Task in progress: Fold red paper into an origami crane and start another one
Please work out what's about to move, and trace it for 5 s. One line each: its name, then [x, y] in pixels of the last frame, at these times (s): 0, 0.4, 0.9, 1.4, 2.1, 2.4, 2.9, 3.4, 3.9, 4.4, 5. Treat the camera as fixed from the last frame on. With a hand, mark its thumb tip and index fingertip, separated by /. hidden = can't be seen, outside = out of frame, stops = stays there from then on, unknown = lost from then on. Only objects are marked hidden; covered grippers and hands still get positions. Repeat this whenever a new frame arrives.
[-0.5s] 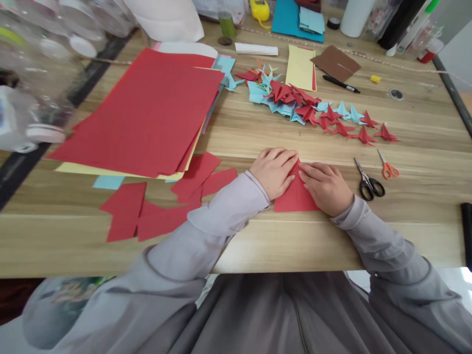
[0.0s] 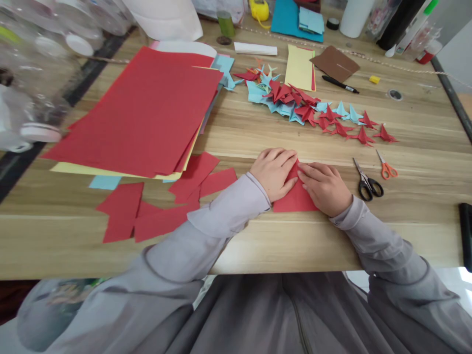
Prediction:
red folded paper triangle: [296, 194] [297, 196] [295, 198] [297, 196] [301, 191] [301, 192] [303, 191] [305, 190] stops
left hand: [296, 178]/[299, 158] [299, 177]/[300, 161] [297, 182]/[300, 163] [302, 180]/[303, 165] [301, 175]/[304, 160] [299, 180]/[300, 171] [299, 181]/[298, 180] [299, 179]/[298, 177] stops
right hand: [305, 182]/[295, 175] [301, 182]/[295, 174] [290, 186]/[291, 172] [296, 202]/[297, 182] [305, 189]/[305, 171] [298, 182]/[299, 173] [299, 171]/[300, 158] [306, 171]/[303, 157] [301, 170]/[300, 157] [297, 164]/[298, 153] [309, 199]/[307, 182]

